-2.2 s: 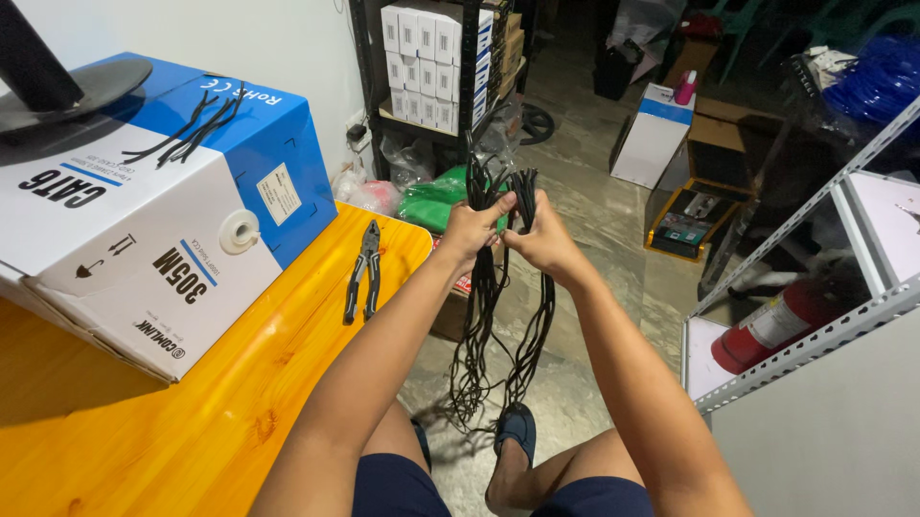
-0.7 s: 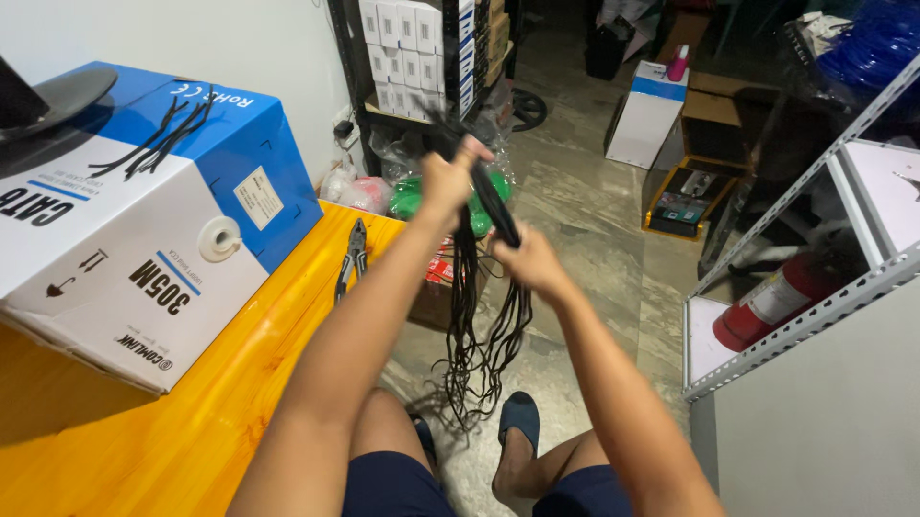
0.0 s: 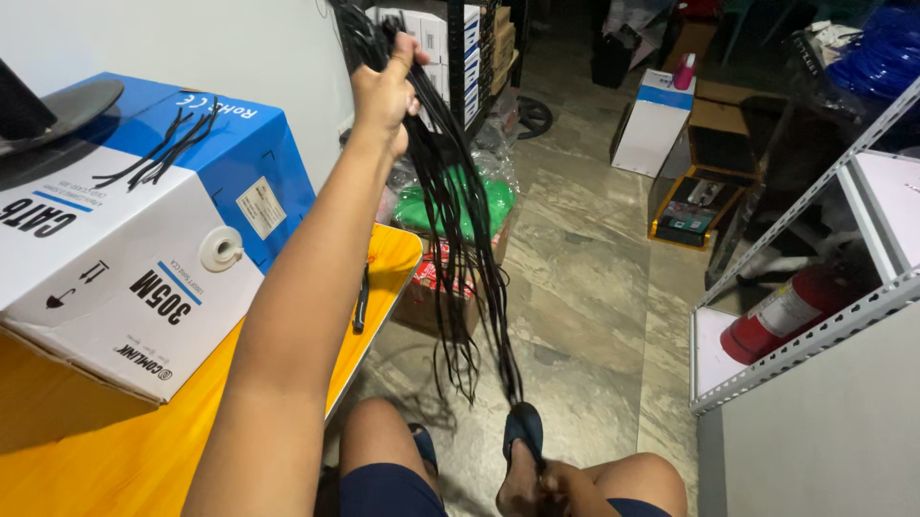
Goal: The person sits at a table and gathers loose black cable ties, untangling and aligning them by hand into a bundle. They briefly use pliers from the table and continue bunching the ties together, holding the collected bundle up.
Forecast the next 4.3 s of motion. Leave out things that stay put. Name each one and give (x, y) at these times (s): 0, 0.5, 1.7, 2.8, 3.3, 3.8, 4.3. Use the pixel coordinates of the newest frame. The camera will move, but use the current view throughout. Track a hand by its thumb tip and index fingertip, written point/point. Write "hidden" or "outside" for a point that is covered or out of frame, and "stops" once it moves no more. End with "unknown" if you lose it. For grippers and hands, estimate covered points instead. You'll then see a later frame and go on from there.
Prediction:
bundle of black cable ties: (448, 194) (489, 264) (484, 285) (481, 284) (484, 285) (492, 286) (480, 288)
left hand: (405, 37)/(419, 53) (510, 164)/(515, 175) (479, 177)/(493, 190) (505, 206)/(509, 206) (508, 193)/(508, 199) (510, 194)/(509, 204) (515, 175)/(519, 198)
right hand: (552, 466)/(563, 468) (524, 223)/(524, 207) (487, 232)/(498, 231) (518, 213)/(521, 205) (503, 213)/(503, 191) (502, 219)/(497, 198) (499, 219)/(501, 226)

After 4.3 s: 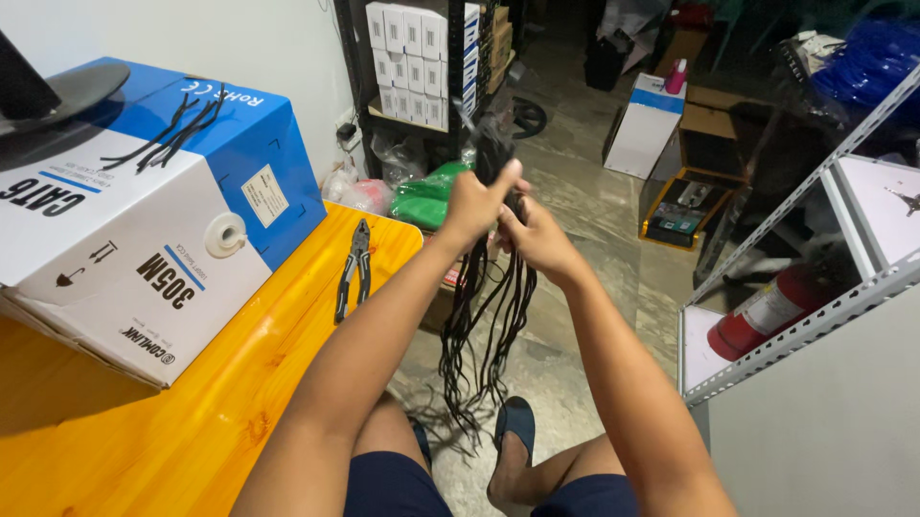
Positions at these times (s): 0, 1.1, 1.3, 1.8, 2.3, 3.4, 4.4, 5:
bundle of black cable ties: (479, 280) (460, 174) (451, 169) (447, 175) (448, 187) (479, 221) (479, 266) (483, 261)
left hand: (515, 170)/(519, 192) (422, 21)/(434, 54) (413, 19)/(424, 57) (414, 12)/(423, 46) (442, 39)/(449, 77) (482, 77)/(482, 112) (502, 131)/(496, 163) (508, 124)/(502, 153)
right hand: (498, 213)/(500, 220) (544, 446)/(552, 440) (559, 441)/(567, 435) (552, 439)/(572, 433) (520, 417)/(533, 433) (501, 449)/(508, 448) unknown

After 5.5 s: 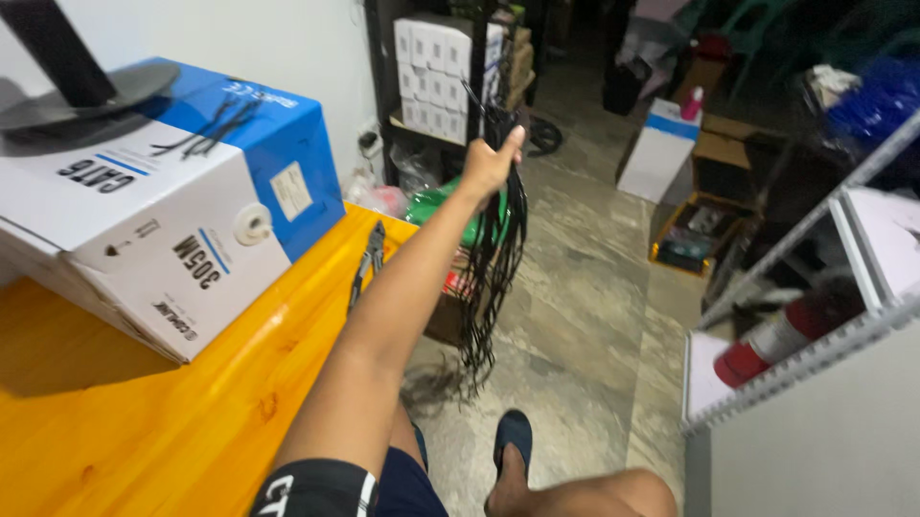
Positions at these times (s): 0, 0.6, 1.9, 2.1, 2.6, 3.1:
bundle of black cable ties: (493, 251) (492, 277) (483, 285) (481, 287) (480, 284) (490, 286)
left hand: (523, 131)/(519, 155) (534, 155)/(531, 176) (498, 159)/(496, 191) (496, 167)/(495, 189) (507, 190)/(506, 187) (506, 186)/(518, 195)

